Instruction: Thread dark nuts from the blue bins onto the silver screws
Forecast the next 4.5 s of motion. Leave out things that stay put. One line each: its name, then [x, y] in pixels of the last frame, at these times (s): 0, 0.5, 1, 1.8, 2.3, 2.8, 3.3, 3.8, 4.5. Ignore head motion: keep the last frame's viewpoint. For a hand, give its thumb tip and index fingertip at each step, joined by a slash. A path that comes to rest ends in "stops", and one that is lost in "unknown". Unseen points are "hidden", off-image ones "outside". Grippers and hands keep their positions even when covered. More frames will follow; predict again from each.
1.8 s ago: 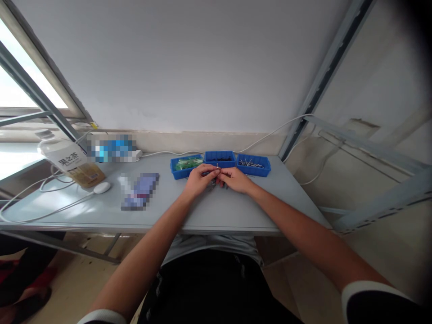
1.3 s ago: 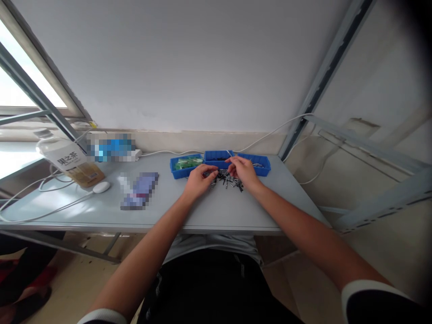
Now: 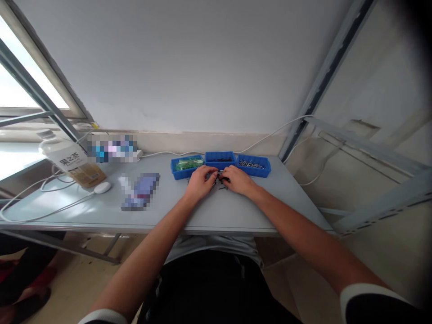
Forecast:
right hand: [223, 180]/[219, 181] [225, 177]/[219, 174] [223, 172]/[220, 165] [222, 173]/[220, 166] [219, 175]/[218, 165] [218, 175]/[218, 182] [219, 174]/[217, 179] [219, 174]/[219, 180] [217, 175]/[218, 183]

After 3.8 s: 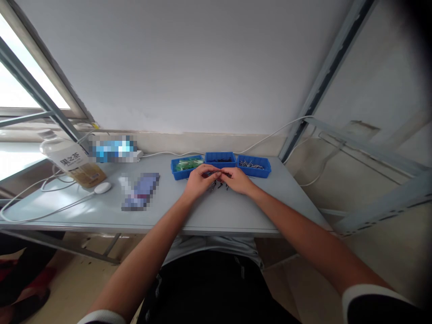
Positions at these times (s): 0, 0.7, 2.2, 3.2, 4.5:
right hand: [219, 174]/[219, 181] [217, 175]/[218, 184] [219, 174]/[217, 171] [219, 175]/[217, 179] [222, 162]/[221, 170]

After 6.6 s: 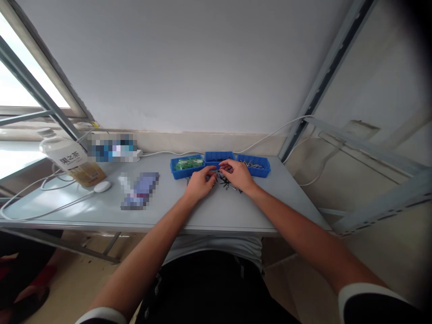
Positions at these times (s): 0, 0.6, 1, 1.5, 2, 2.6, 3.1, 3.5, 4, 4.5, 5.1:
right hand: [221, 170]/[219, 166] [219, 171]/[217, 167] [218, 172]/[217, 172] [217, 176]/[215, 176] [217, 176]/[216, 178] [217, 173]/[214, 173] [216, 174]/[215, 178] [216, 175]/[215, 181] [217, 174]/[217, 179] [217, 175]/[214, 174] [215, 175]/[214, 179]

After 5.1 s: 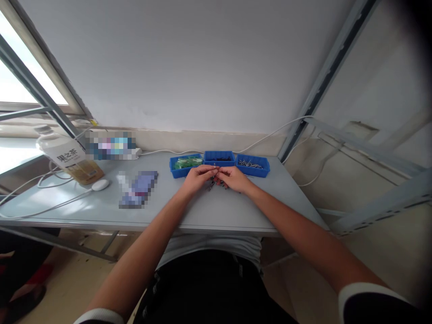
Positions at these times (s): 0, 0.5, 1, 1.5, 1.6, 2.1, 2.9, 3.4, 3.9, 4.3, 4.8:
silver screw: [217, 168] [217, 168] [232, 152] hidden hidden hidden hidden hidden hidden hidden hidden
right hand: [215, 174]/[214, 178] [215, 173]/[213, 173] [229, 158]/[227, 159] [219, 173]/[219, 171] [218, 180]/[214, 175] [218, 182]/[215, 180] [221, 175]/[218, 167] [218, 172]/[217, 170] [216, 173]/[216, 172] [216, 176]/[215, 176] [216, 173]/[214, 176]

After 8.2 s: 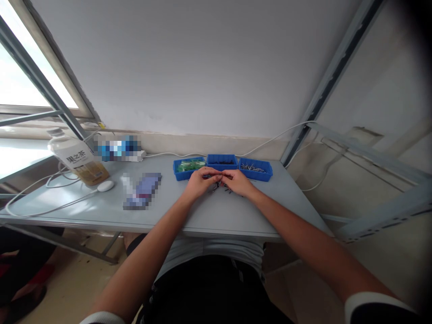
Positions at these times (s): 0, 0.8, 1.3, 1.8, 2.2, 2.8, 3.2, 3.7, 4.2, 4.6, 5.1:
right hand: [219, 177]/[216, 180] [219, 176]/[217, 179] [218, 176]/[217, 181] [219, 177]/[216, 180] [217, 176]/[216, 180] [225, 165]/[224, 172] [217, 186]/[213, 180] [220, 184]/[216, 182] [223, 180]/[221, 180] [223, 175]/[220, 173] [224, 178]/[219, 178]

